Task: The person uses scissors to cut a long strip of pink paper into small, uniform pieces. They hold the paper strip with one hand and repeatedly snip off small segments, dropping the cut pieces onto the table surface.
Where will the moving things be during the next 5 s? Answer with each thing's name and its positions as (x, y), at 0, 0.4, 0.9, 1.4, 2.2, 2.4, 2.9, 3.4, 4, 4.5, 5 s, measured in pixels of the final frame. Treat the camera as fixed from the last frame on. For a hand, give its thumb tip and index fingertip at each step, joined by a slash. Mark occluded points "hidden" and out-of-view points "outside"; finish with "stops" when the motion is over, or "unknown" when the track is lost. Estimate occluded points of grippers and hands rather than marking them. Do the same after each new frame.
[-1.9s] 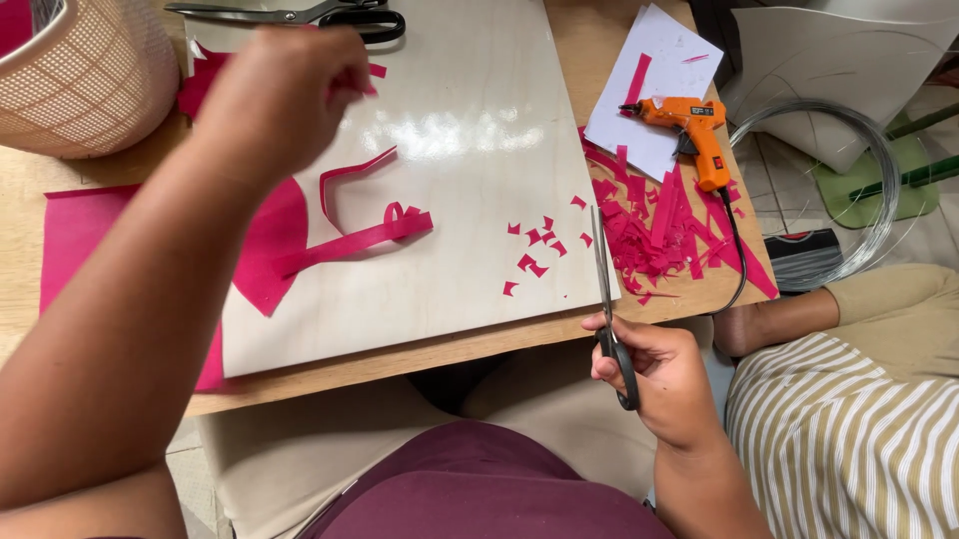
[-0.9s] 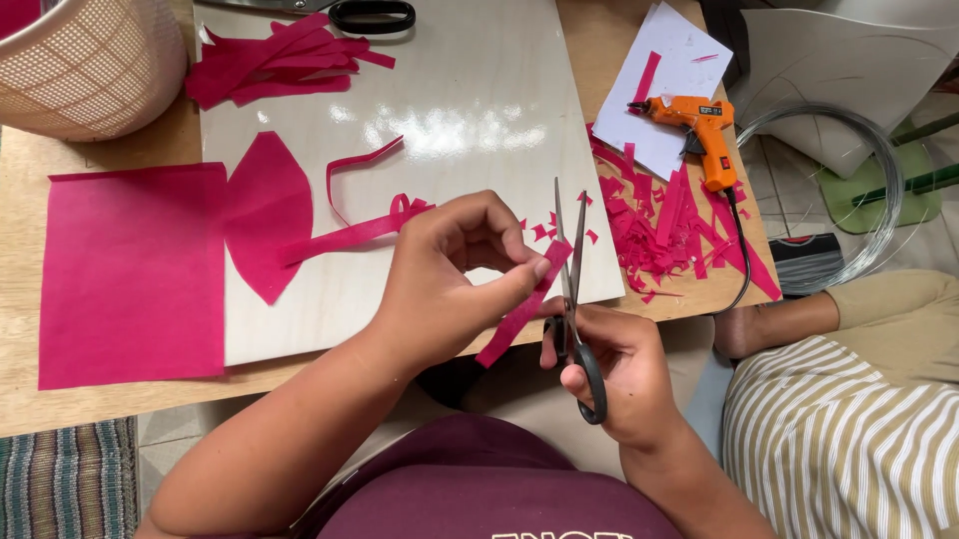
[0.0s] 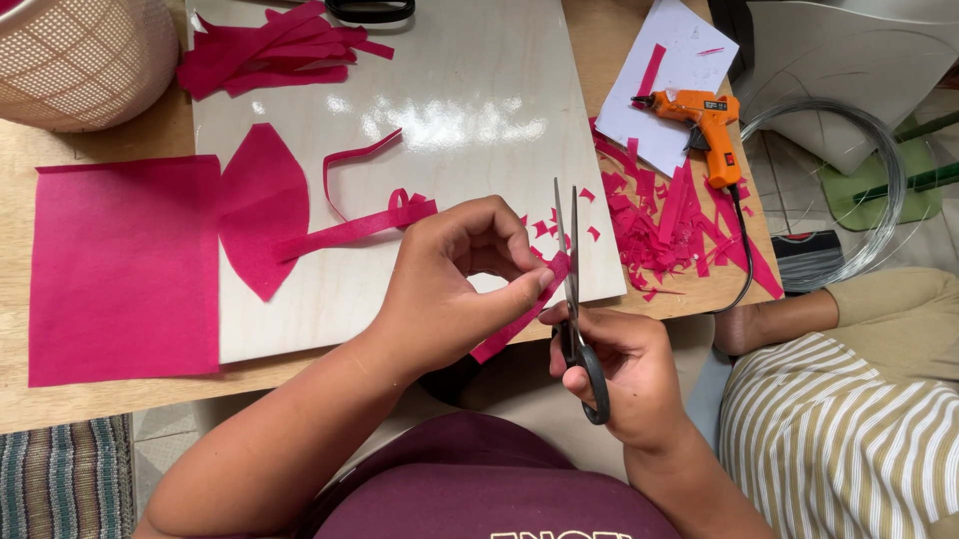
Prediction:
black-handled scissors: (572, 311) (570, 316) (573, 323) (577, 328) (618, 308) (614, 310) (613, 308) (616, 311) (602, 322) stops
short pink paper strip: (520, 316) (506, 322) (503, 272) (500, 239) (272, 34) (172, 36) hidden hidden hidden hidden hidden
narrow bent pink paper strip: (346, 156) (346, 156) (346, 156) (346, 156) (346, 156) (346, 156) (346, 156) (329, 61) (567, 305) (557, 329) (553, 327)
long wide pink paper strip: (354, 229) (354, 229) (354, 229) (354, 229) (354, 229) (354, 229) (354, 229) (357, 179) (361, 139) stops
curled pink paper strip: (402, 202) (402, 202) (402, 202) (402, 202) (402, 202) (402, 202) (402, 202) (398, 192) (396, 180) stops
left hand: (548, 273)/(520, 272) (542, 273)/(520, 265) (539, 262)/(518, 245) (547, 253)/(529, 228) (271, 44)/(294, 27) outside/(213, 15) (351, 88)/(357, 68) (368, 30)/(368, 33) (585, 262)/(573, 271) (589, 295)/(575, 300) (584, 291)/(571, 299)
right hand: (569, 376)/(541, 327) (567, 383)/(545, 335) (567, 389)/(548, 347) (570, 393)/(555, 352) (602, 341)/(596, 323) (598, 344)/(592, 325) (595, 340)/(590, 321) (602, 349)/(593, 323) (597, 398)/(562, 328) (598, 394)/(567, 332) (595, 395)/(565, 340)

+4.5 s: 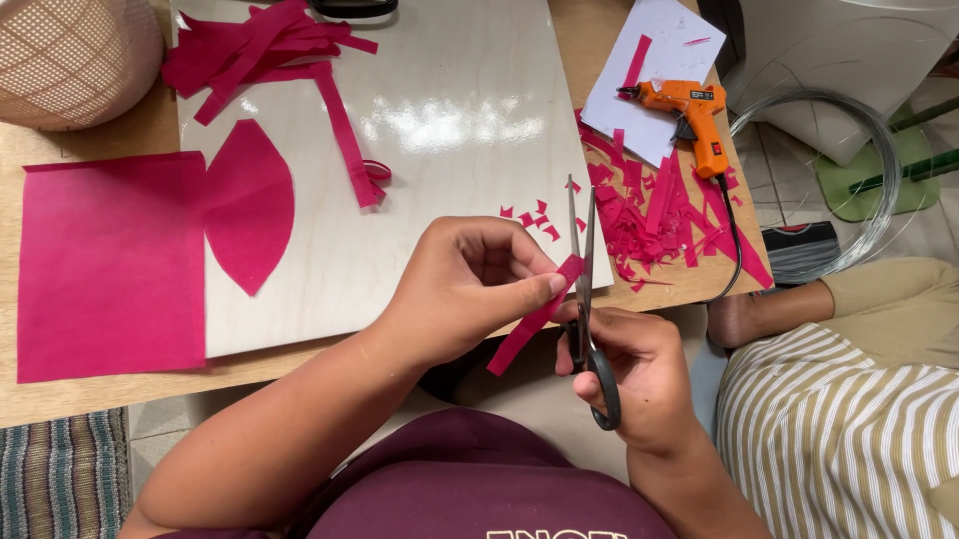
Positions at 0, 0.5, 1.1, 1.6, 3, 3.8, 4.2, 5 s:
narrow bent pink paper strip: (535, 317) (531, 316) (515, 315) (518, 279) (513, 266) (504, 217) (479, 189) (278, 21)
left hand: (568, 283)/(554, 289) (563, 280)/(550, 289) (555, 276)/(544, 282) (544, 265)/(541, 269) (539, 259)/(532, 256) (541, 224)/(528, 207) (515, 199)/(504, 182) (287, 34)/outside
right hand: (578, 382)/(552, 323) (575, 383)/(549, 331) (571, 387)/(554, 334) (580, 399)/(555, 347) (583, 399)/(558, 347) (573, 380)/(556, 345) (573, 351)/(565, 324) (593, 371)/(562, 351)

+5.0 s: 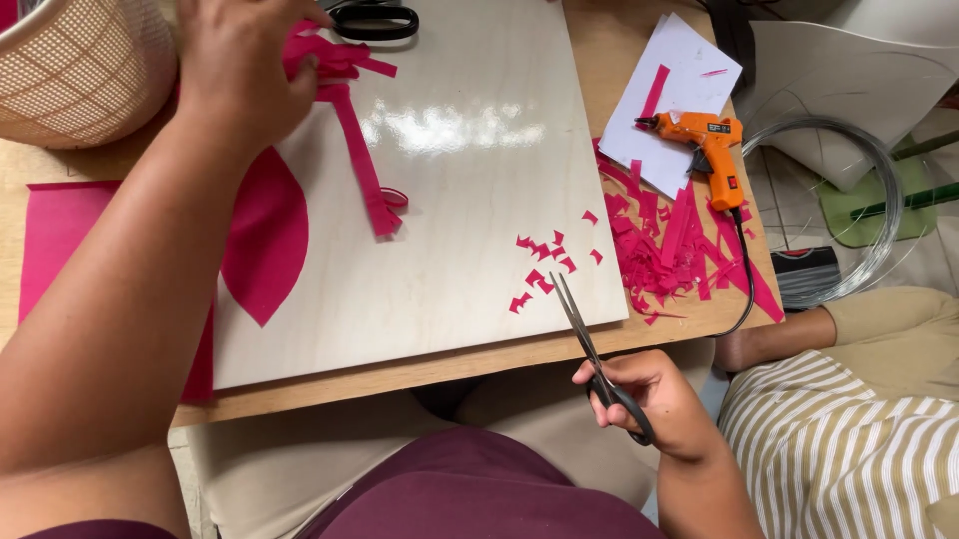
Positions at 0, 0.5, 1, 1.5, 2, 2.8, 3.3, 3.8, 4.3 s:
black-handled scissors: (595, 362) (590, 366) (605, 363) (627, 338) (624, 333) (620, 339) (625, 342) (627, 342) (617, 352)
long wide pink paper strip: (360, 160) (376, 174) (402, 152) (550, 211) (572, 297) (576, 349) (580, 358) (587, 361) (555, 350)
left hand: (306, 56)/(322, 23) (371, 197)/(380, 189) (396, 158)/(403, 156) (468, 231)/(528, 232) (557, 304)/(604, 273) (569, 362)/(614, 313) (574, 374)/(622, 329) (577, 378)/(628, 330) (580, 359)/(606, 338)
right hand: (611, 411)/(576, 384) (601, 415)/(570, 387) (615, 415)/(582, 382) (626, 402)/(591, 344) (624, 402)/(578, 336) (622, 425)/(576, 360) (626, 427)/(580, 370) (626, 424)/(595, 399) (617, 442)/(580, 377)

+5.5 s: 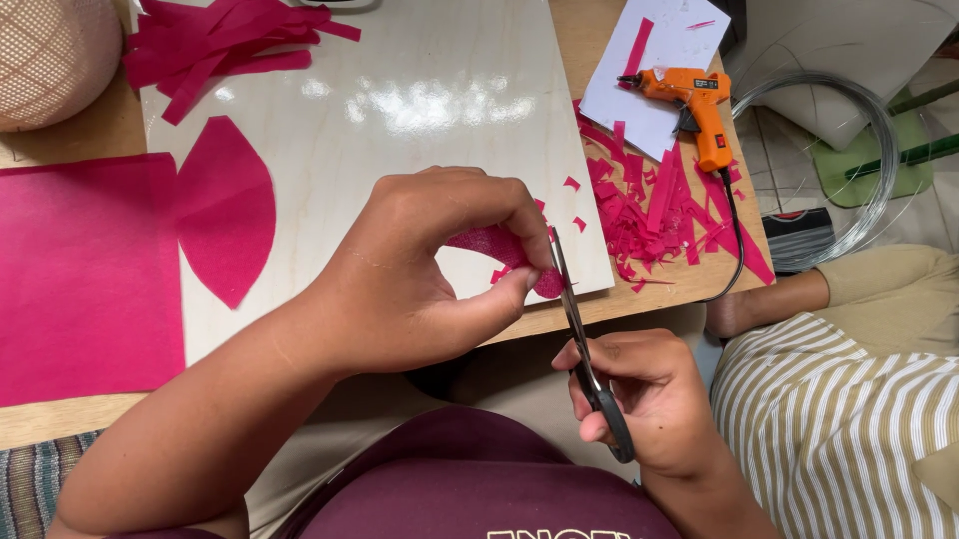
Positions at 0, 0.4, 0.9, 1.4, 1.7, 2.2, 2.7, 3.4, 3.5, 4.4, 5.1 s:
black-handled scissors: (581, 344) (585, 336) (588, 337) (584, 334) (593, 323) (599, 315) (591, 321) (602, 320) (607, 317) (635, 267) (558, 322)
long wide pink paper strip: (491, 241) (504, 233) (513, 243) (509, 242) (488, 221) outside (192, 41) hidden hidden hidden hidden
curled pink paper strip: (421, 193) (421, 193) (421, 193) (421, 193) (421, 193) (421, 193) (421, 193) (424, 151) (408, 152) (482, 358) (488, 351)
left hand: (519, 272)/(542, 275) (527, 262)/(547, 269) (538, 273)/(550, 273) (536, 271)/(550, 275) (515, 246)/(524, 246) outside (361, 124)/(392, 107) (441, 175)/(423, 168) (448, 178)/(413, 172) (524, 289)/(538, 275) (540, 289)/(528, 310)
right hand: (582, 431)/(561, 374) (586, 419)/(563, 368) (597, 425)/(567, 365) (591, 416)/(566, 369) (597, 386)/(573, 347) (618, 368)/(579, 347) (606, 374)/(573, 350) (618, 378)/(580, 350) (621, 378)/(581, 345) (581, 333)/(581, 265) (551, 416)/(527, 339)

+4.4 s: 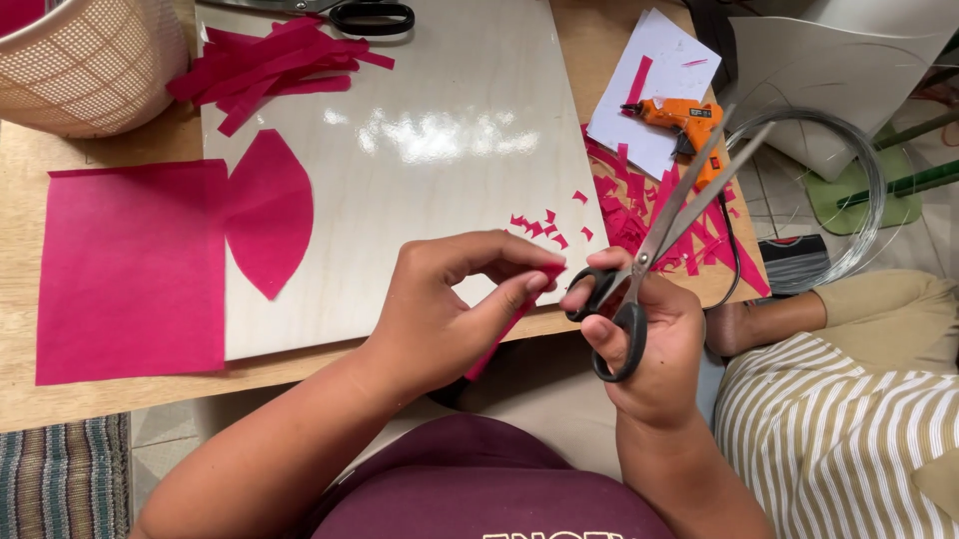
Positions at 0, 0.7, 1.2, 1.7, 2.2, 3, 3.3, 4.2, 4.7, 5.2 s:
black-handled scissors: (640, 265) (571, 313) (573, 305) (572, 308) (572, 319) (574, 328) (578, 324) (597, 314) (579, 391) (572, 386)
curled pink paper strip: (517, 311) (527, 308) (530, 301) (527, 301) (525, 283) (499, 252) (506, 244) (451, 179) (281, 30) hidden
left hand: (543, 277)/(555, 266) (558, 275)/(547, 295) (559, 271)/(546, 292) (559, 271)/(548, 288) (551, 269)/(545, 263) (555, 261)/(516, 241) (565, 256)/(516, 232) (486, 181)/(452, 167) (299, 26)/(278, 25) (420, 129)/(421, 84)
right hand: (592, 321)/(591, 265) (566, 390)/(542, 333) (568, 381)/(541, 331) (566, 384)/(545, 337) (565, 396)/(549, 345) (573, 406)/(553, 360) (577, 399)/(559, 357) (607, 372)/(579, 351) (619, 421)/(572, 419) (613, 417)/(567, 415)

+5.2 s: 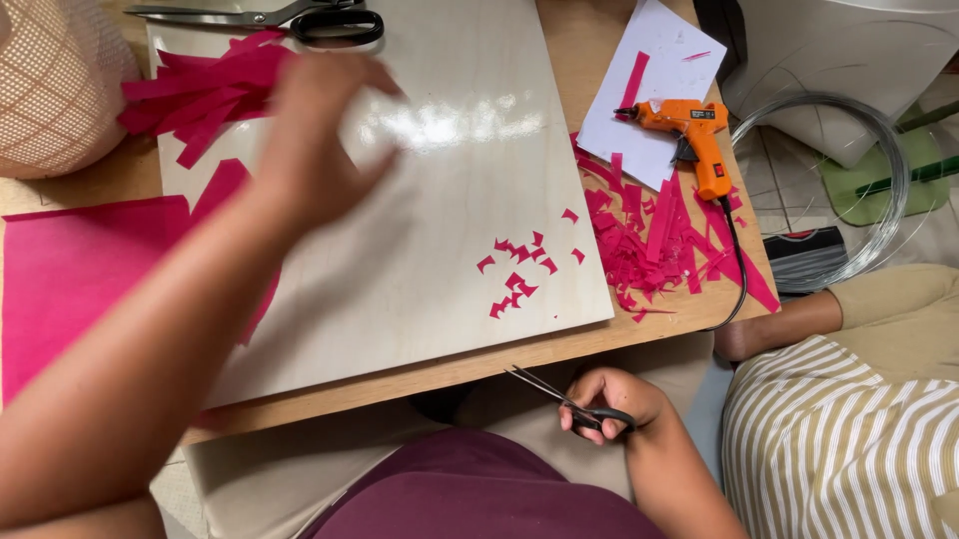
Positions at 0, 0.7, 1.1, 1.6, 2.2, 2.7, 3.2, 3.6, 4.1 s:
black-handled scissors: (569, 403) (563, 423) (569, 417) (571, 419) (570, 422) (561, 422) (559, 420) (560, 407) outside
bunch of small pink paper snippets: (521, 268) (569, 254) (617, 248) (604, 247) stops
left hand: (393, 145)/(391, 98) (618, 296)/(562, 212) (699, 278)/(650, 197) (597, 302)/(572, 219) (639, 352)/(618, 252) (598, 386)/(585, 298) (592, 370)/(581, 277) (309, 423)/(315, 397) (213, 460)/(226, 451)
right hand: (611, 438)/(566, 431) (604, 462)/(556, 440) (610, 460)/(568, 441) (612, 458)/(569, 438) (609, 463)/(565, 438) (599, 457)/(558, 439) (593, 463)/(553, 440) (581, 453)/(540, 398) (480, 30)/outside

